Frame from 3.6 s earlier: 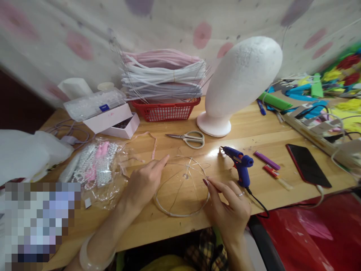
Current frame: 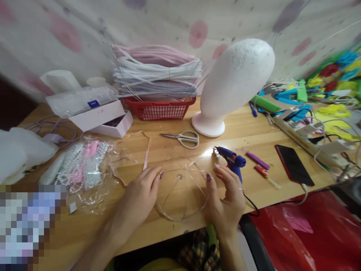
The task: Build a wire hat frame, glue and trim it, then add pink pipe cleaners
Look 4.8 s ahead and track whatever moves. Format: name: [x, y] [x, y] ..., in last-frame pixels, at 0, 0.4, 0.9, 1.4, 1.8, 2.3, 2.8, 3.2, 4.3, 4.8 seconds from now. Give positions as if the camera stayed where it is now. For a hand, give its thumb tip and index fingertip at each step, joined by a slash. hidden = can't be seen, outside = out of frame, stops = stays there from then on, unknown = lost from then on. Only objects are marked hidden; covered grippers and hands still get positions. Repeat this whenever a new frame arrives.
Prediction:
white wire hat frame: [182, 189] [181, 190] [181, 190] [180, 190] [179, 182] [178, 164] [179, 146] [176, 148] [174, 145] [173, 146]
left hand: [156, 176]/[162, 168] [153, 175]/[157, 169] [151, 186]/[157, 179] [151, 181]/[157, 182] [147, 173]/[150, 178] [145, 160]/[148, 159] [148, 151]/[152, 143] [147, 146]/[152, 142] [176, 135]/[180, 145] [191, 132]/[189, 139]
right hand: [209, 177]/[213, 168] [240, 212]/[232, 201] [212, 187]/[217, 180] [216, 193]/[216, 187] [230, 196]/[216, 187] [210, 174]/[207, 168] [210, 162]/[205, 159] [203, 164]/[195, 159] [196, 168]/[187, 165] [192, 174]/[183, 171]

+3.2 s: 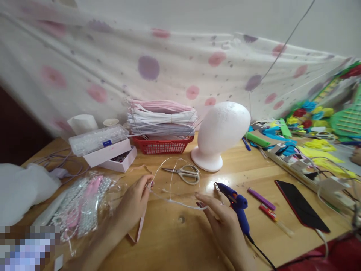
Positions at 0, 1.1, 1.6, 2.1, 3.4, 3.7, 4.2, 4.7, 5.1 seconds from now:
white wire hat frame: [178, 186] [175, 183] [175, 184] [181, 188] [202, 171] [203, 170] [226, 159] [232, 203] [228, 198]
left hand: [150, 183]/[155, 178] [178, 173]/[181, 183] [191, 169]/[189, 176] [175, 165]/[177, 175] [149, 250]/[150, 260] [154, 238]/[157, 250] [150, 229]/[150, 236] [182, 205]/[174, 211] [170, 213]/[166, 216]
right hand: [204, 204]/[196, 198] [198, 209]/[189, 205] [194, 216]/[185, 213] [193, 216]/[188, 216] [218, 203]/[215, 201] [222, 207]/[220, 201] [258, 211]/[254, 203] [279, 241]/[281, 226] [270, 235]/[274, 222]

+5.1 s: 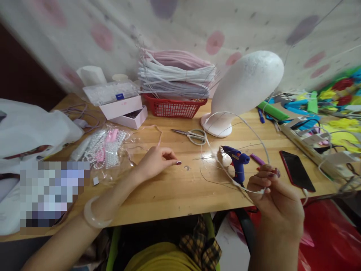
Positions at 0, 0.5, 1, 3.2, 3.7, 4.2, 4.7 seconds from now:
white wire hat frame: [233, 154] [250, 152] [246, 154] [226, 158] [217, 152] [219, 152] [217, 145]
left hand: [180, 159]/[176, 161] [169, 124]/[169, 130] [168, 138]/[171, 132] [180, 131]/[178, 133] [207, 142]/[201, 148] [198, 140]/[193, 144] unknown
right hand: [268, 177]/[273, 171] [286, 180]/[290, 177] [278, 179]/[283, 178] [288, 182]/[279, 180] [280, 177]/[271, 173] [279, 177]/[268, 172] [259, 176]/[255, 173]

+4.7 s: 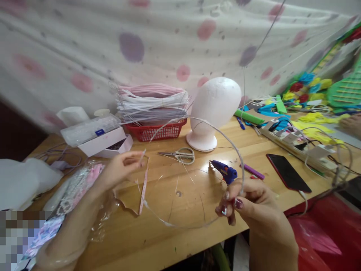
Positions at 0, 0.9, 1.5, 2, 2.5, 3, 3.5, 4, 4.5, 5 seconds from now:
white wire hat frame: [191, 173] [174, 190] [178, 184] [177, 178] [176, 188] [164, 186] [174, 175] [173, 164] [171, 181] [172, 184]
right hand: [234, 202]/[230, 200] [215, 217]/[209, 217] [217, 206]/[211, 204] [211, 191]/[206, 189] [212, 167]/[204, 162] [188, 171]/[181, 173] [187, 172]/[183, 176] [198, 152]/[192, 153] [188, 157]/[183, 153] [173, 181]/[164, 159]

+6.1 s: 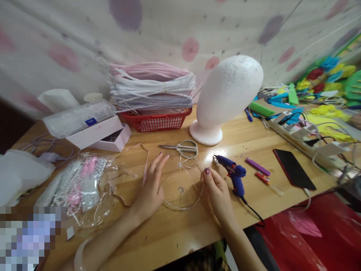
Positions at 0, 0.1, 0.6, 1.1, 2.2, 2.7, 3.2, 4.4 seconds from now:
white wire hat frame: [182, 182] [182, 182] [181, 182] [178, 183] [174, 183] [177, 196] [177, 206] [174, 201]
left hand: [155, 184]/[168, 156] [155, 185]/[169, 157] [155, 183]/[161, 154] [157, 176]/[160, 150] [153, 186]/[161, 182] [154, 191]/[163, 190] [168, 195]/[167, 185] [180, 189]/[183, 175]
right hand: [205, 167]/[204, 182] [206, 168]/[205, 183] [204, 173]/[201, 178] [206, 169]/[201, 177] [190, 197]/[184, 194] [207, 186]/[204, 180] [194, 177]/[191, 182] [187, 176]/[191, 187]

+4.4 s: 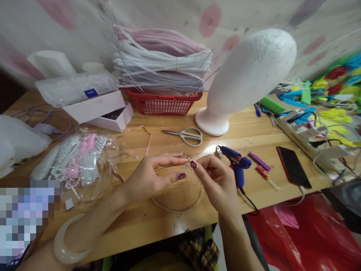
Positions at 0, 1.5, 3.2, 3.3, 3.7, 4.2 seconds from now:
white wire hat frame: [178, 184] [171, 185] [180, 190] [179, 190] [179, 188] [179, 192]
left hand: [185, 174]/[189, 161] [172, 163]/[179, 160] [170, 142]/[172, 146] unknown
right hand: [193, 162]/[196, 173] [197, 170]/[191, 175] [215, 184]/[204, 182] [213, 186]/[203, 183] [216, 184]/[204, 185] [213, 183]/[207, 192]

